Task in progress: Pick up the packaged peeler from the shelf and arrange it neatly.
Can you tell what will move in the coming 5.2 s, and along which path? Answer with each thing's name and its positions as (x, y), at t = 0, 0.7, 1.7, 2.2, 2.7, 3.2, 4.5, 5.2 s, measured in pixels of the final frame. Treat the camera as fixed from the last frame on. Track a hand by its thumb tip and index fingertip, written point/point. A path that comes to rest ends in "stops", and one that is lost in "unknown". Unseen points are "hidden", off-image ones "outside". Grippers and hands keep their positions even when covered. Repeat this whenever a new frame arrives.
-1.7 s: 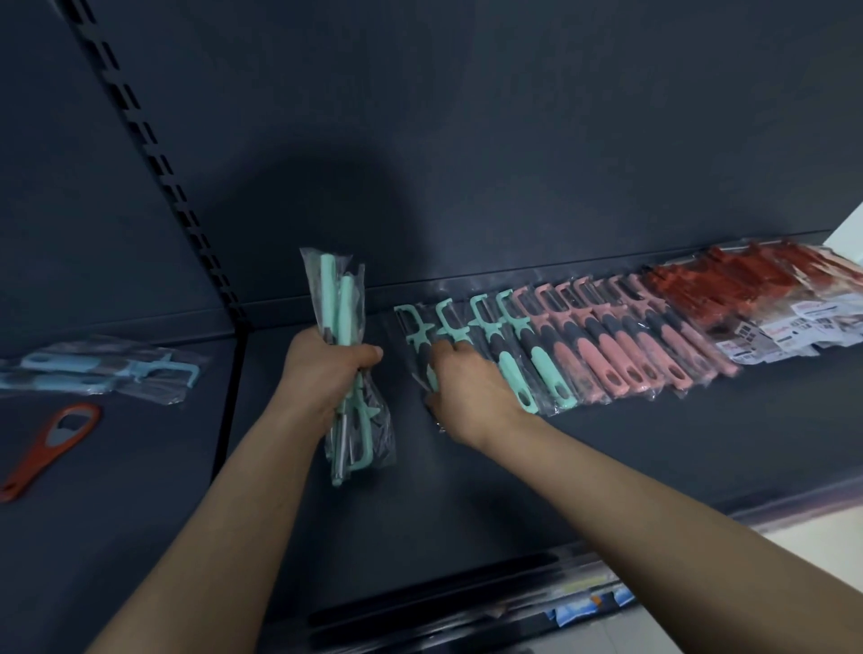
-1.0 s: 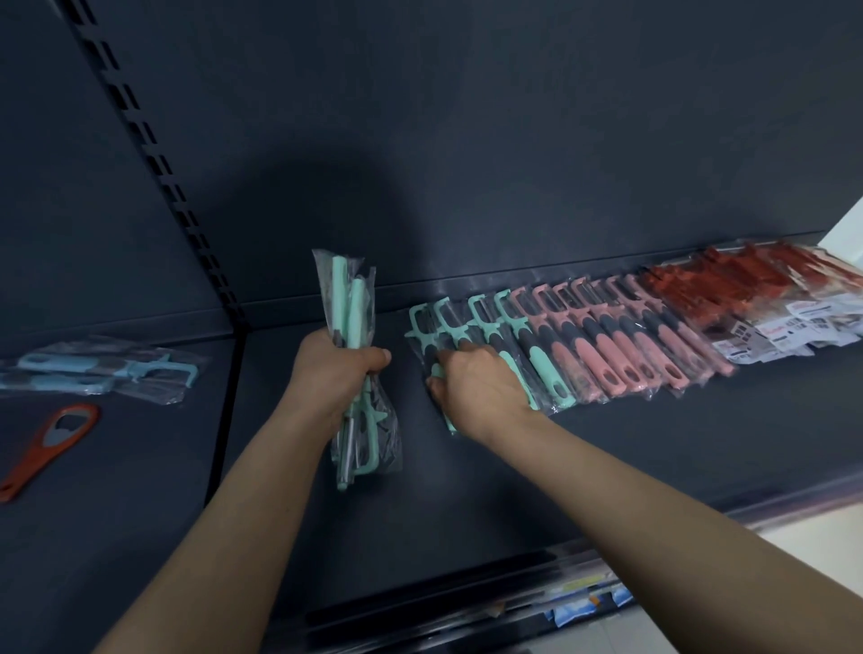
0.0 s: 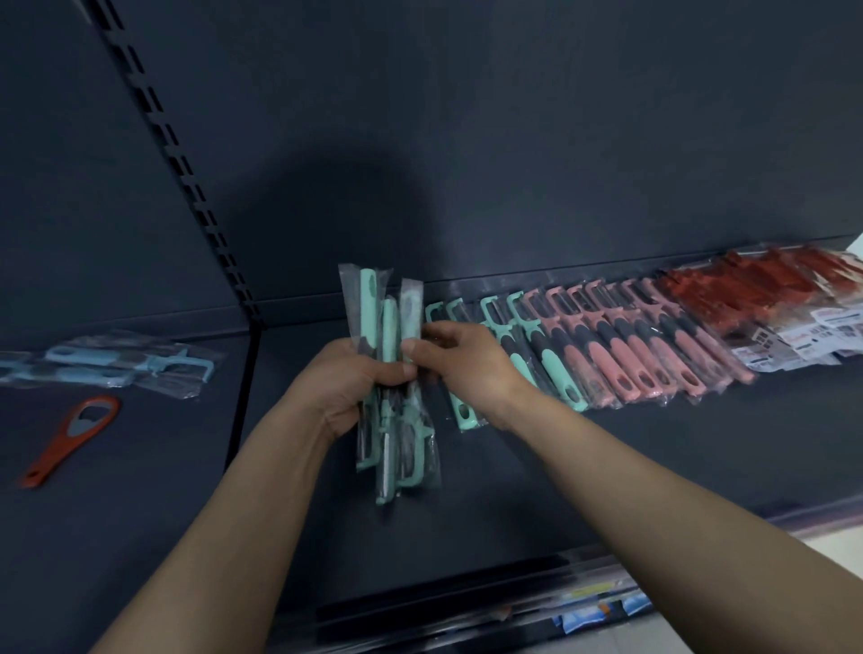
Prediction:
mint green packaged peeler: (411, 382) (425, 313) (413, 364) (426, 362) stops
mint green packaged peeler: (388, 399) (344, 378) (345, 393) (359, 400) (383, 400) (384, 330) (396, 370) (385, 360)
mint green packaged peeler: (368, 364) (316, 344) (319, 360) (339, 365) (347, 366) (291, 349) (318, 355) (325, 362)
left hand: (414, 377)/(422, 355) (354, 338)/(352, 325) (359, 355)/(359, 341) (366, 368)/(375, 352) (388, 376)/(400, 356) (311, 332)/(325, 326) (311, 382)/(322, 359) (290, 351)/(309, 325)
right hand: (404, 346)/(401, 346) (426, 320)/(429, 304) (402, 383)/(408, 366) (419, 378)/(421, 368) (389, 332)/(387, 335) (414, 302)/(412, 276) (389, 382)/(399, 373) (345, 380)/(352, 381)

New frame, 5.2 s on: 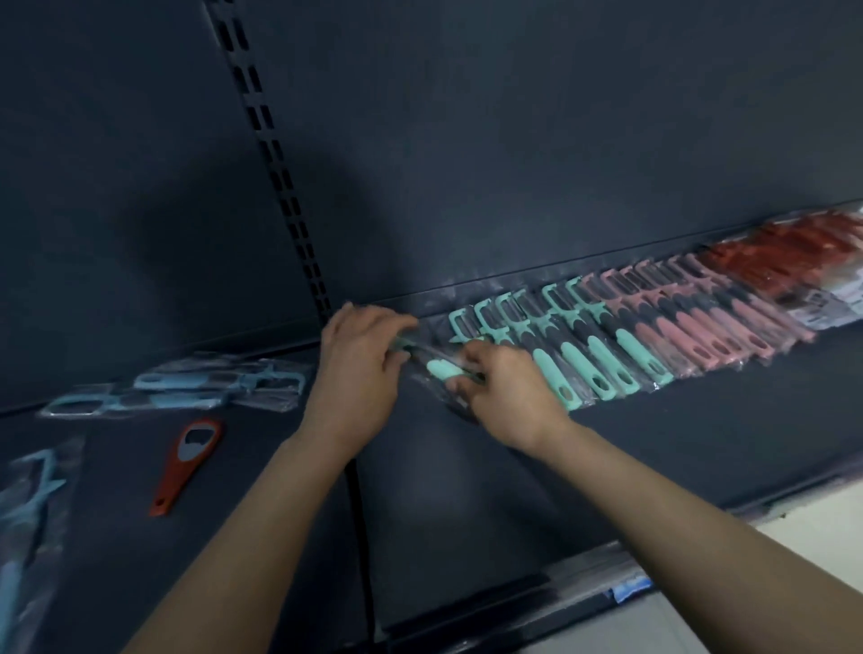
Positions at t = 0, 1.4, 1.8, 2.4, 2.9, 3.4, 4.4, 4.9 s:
mint green packaged peeler: (429, 360) (454, 368) stops
left hand: (395, 353)/(411, 326) (398, 388)/(412, 380) (400, 382)/(414, 375) (391, 401)/(402, 388) (82, 548)/(86, 520) (23, 556)/outside outside outside
right hand: (451, 376)/(459, 376) (451, 378)/(465, 366) (463, 374)/(459, 363) (440, 373)/(436, 369) (231, 419)/(240, 384) (192, 409)/(217, 381) (68, 440)/(87, 411) outside

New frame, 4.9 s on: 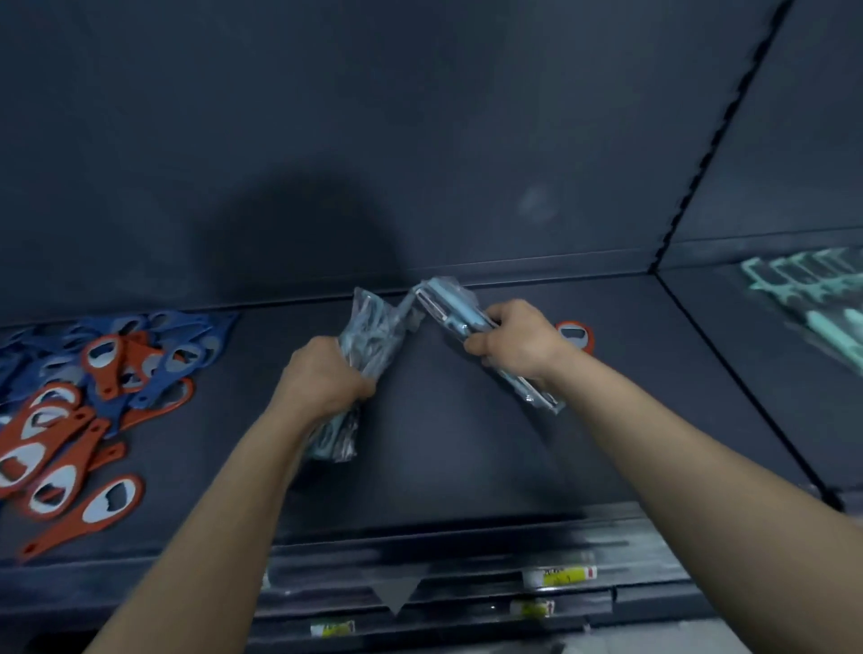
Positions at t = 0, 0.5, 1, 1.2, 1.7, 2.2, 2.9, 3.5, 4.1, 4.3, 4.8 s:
light blue packaged peeler: hidden hidden hidden outside outside outside (812, 318) (819, 306) outside stops
light blue packaged peeler: hidden hidden hidden hidden hidden (740, 333) (729, 339) (740, 343) (758, 338) (757, 337) (728, 341)
light blue packaged peeler: hidden hidden (697, 326) (757, 335) (733, 320) (719, 306) (703, 311) (714, 311) (733, 308) (729, 304) (700, 308)
light blue packaged peeler: hidden hidden hidden hidden hidden (723, 313) (708, 328) (717, 326) (732, 317) (727, 313) (703, 317)
light blue packaged peeler: hidden hidden (680, 362) (740, 371) (716, 347) (713, 342) (702, 353) (710, 353) (724, 347) (719, 345) (696, 347)
left hand: (366, 388)/(356, 377) (456, 373)/(449, 347) (717, 344)/(721, 327) (799, 342)/(792, 330) (775, 324)/(762, 312) (755, 311)/(736, 301) (738, 319)/(715, 308) (754, 320)/(725, 310) (768, 316)/(756, 297) (762, 310)/(753, 291) (734, 310)/(727, 300)
right hand: (468, 343)/(474, 343) (586, 348)/(584, 354) (769, 342)/(764, 331) (806, 343)/(793, 331) (783, 325)/(772, 326) (823, 241)/(829, 245) (805, 326)/(746, 316) (777, 316)/(750, 303) (770, 312)/(751, 281) (765, 304)/(756, 300) (760, 282)/(791, 292)

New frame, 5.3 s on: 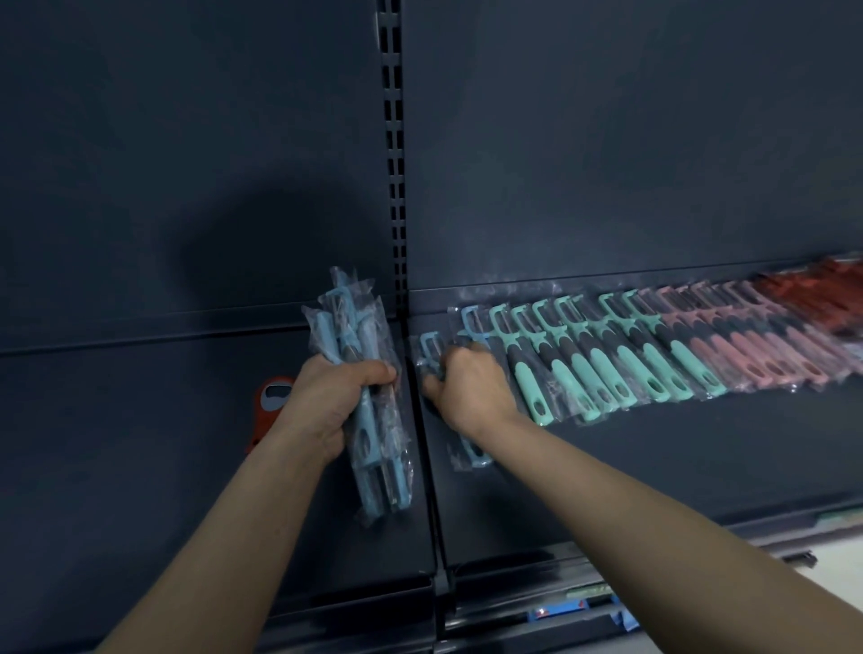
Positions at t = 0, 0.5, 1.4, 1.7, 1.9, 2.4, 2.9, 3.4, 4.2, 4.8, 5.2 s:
light blue packaged peeler: (448, 394) (455, 369) (457, 369) (462, 363) stops
light blue packaged peeler: (386, 409) (389, 406) (398, 404) (425, 393) (457, 393) (457, 397) (475, 308) (437, 363) (433, 365) hidden hidden
light blue packaged peeler: (359, 371) (365, 367) (377, 360) (416, 343) (451, 339) (434, 347) (386, 335) (378, 345) (393, 352) (478, 356) (527, 356)
light blue packaged peeler: (361, 383) (366, 380) (376, 375) (408, 359) (437, 362) (423, 365) (375, 355) (367, 364) (378, 371) (454, 381) (494, 393)
light blue packaged peeler: (349, 415) (352, 412) (362, 406) (390, 386) (418, 390) (406, 396) (361, 385) (352, 395) (359, 402) (441, 414) (483, 430)
left hand: (396, 374)/(389, 361) (401, 374)/(393, 361) (412, 371)/(405, 356) (445, 361)/(443, 345) (474, 371)/(480, 347) (466, 368)/(468, 352) (412, 352)/(399, 335) (401, 360)/(392, 346) (411, 374)/(405, 364) (496, 385)/(494, 365) (534, 386)/(527, 363)
right hand: (430, 374)/(448, 373) (458, 355)/(452, 354) (458, 341)/(462, 341) (488, 340)/(490, 339) (452, 332)/(463, 360) (443, 335)/(444, 352) (485, 311)/(504, 297) (462, 381)/(453, 363) (431, 363)/(442, 356) (473, 347)/(483, 352) (510, 348)/(510, 352)

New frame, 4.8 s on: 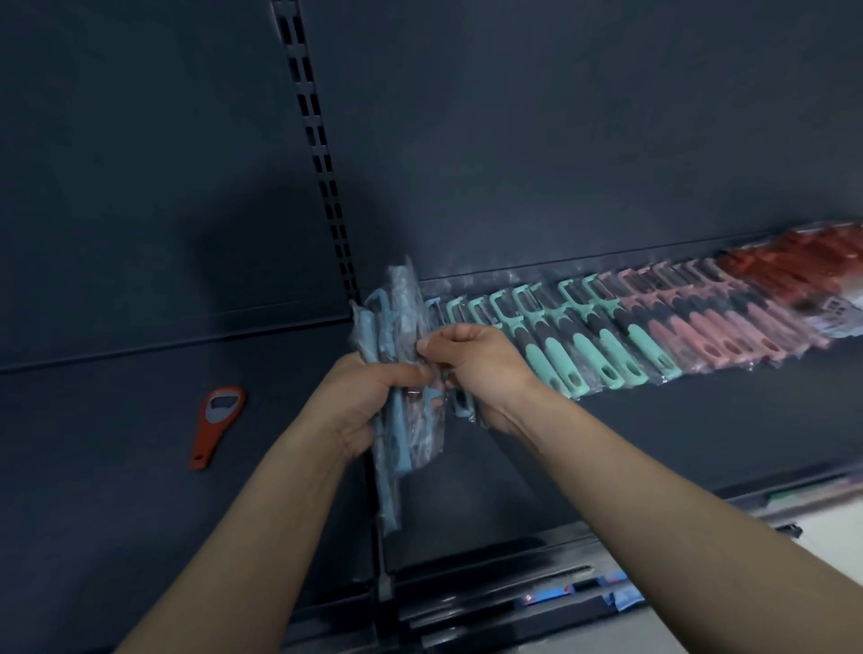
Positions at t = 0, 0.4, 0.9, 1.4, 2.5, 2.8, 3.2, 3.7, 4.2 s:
light blue packaged peeler: (417, 355) (485, 352) (510, 315) (443, 291) (465, 341) (398, 361) (361, 374) (363, 384) (363, 384)
light blue packaged peeler: (392, 382) (460, 394) (426, 369) (399, 340) (371, 389) (340, 395) (317, 399) (327, 386) (332, 378)
light blue packaged peeler: (379, 417) (420, 431) (400, 406) (377, 380) (351, 420) (329, 431) (313, 431) (319, 420) (327, 417)
left hand: (434, 383)/(434, 362) (471, 382)/(467, 359) (436, 344)/(435, 350) (405, 298)/(420, 320) (374, 369)/(368, 366) (361, 378)/(356, 372) (360, 387)/(348, 377) (353, 383)/(344, 373) (370, 380)/(348, 368)
right hand: (413, 346)/(420, 351) (449, 344)/(451, 348) (484, 305)/(493, 309) (450, 295)/(426, 287) (448, 336)/(456, 344) (387, 357)/(406, 360) (357, 373)/(375, 378) (398, 355)/(389, 356) (410, 351)/(402, 353)

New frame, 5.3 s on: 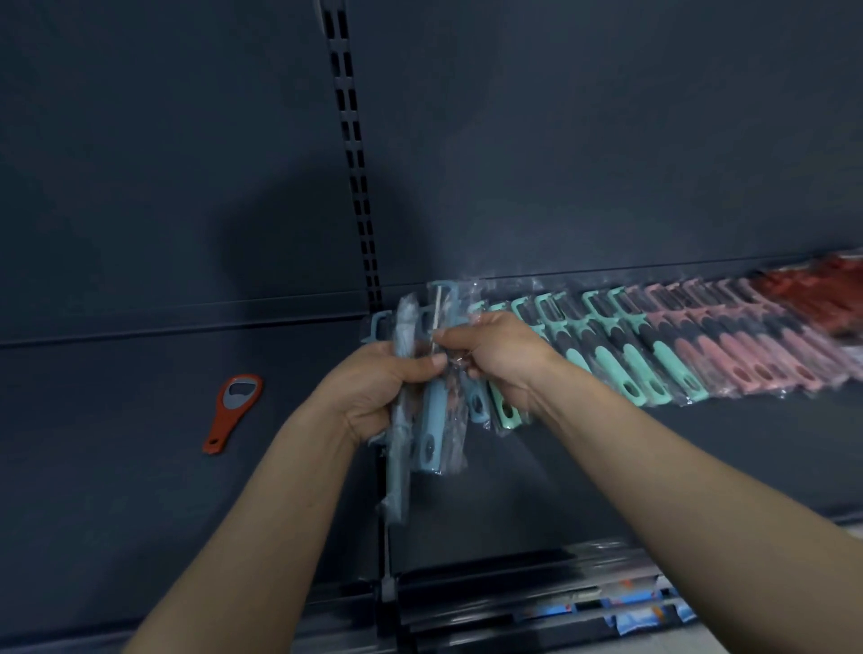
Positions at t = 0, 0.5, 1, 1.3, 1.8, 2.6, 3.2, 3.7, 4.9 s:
light blue packaged peeler: (438, 378) (516, 348) (452, 358) (446, 364) (453, 370) (453, 370) (453, 370) (449, 362) (449, 361)
light blue packaged peeler: (402, 407) (368, 387) (347, 395) (345, 384) (344, 356) (418, 365) (410, 368) (416, 368) (420, 366)
left hand: (447, 368)/(458, 355) (384, 320)/(379, 336) (380, 344)/(384, 321) (374, 352)/(370, 303) (368, 361)/(399, 341) (408, 385)/(449, 392) (413, 356)/(399, 346) (419, 360)/(404, 354) (409, 338)/(393, 326)
right hand: (433, 337)/(432, 337) (496, 303)/(504, 322) (444, 327)/(441, 331) (424, 334)/(449, 354) (436, 358)/(440, 336) (406, 319)/(414, 330) (407, 326)/(412, 327) (448, 346)/(454, 337) (451, 341)/(453, 337)

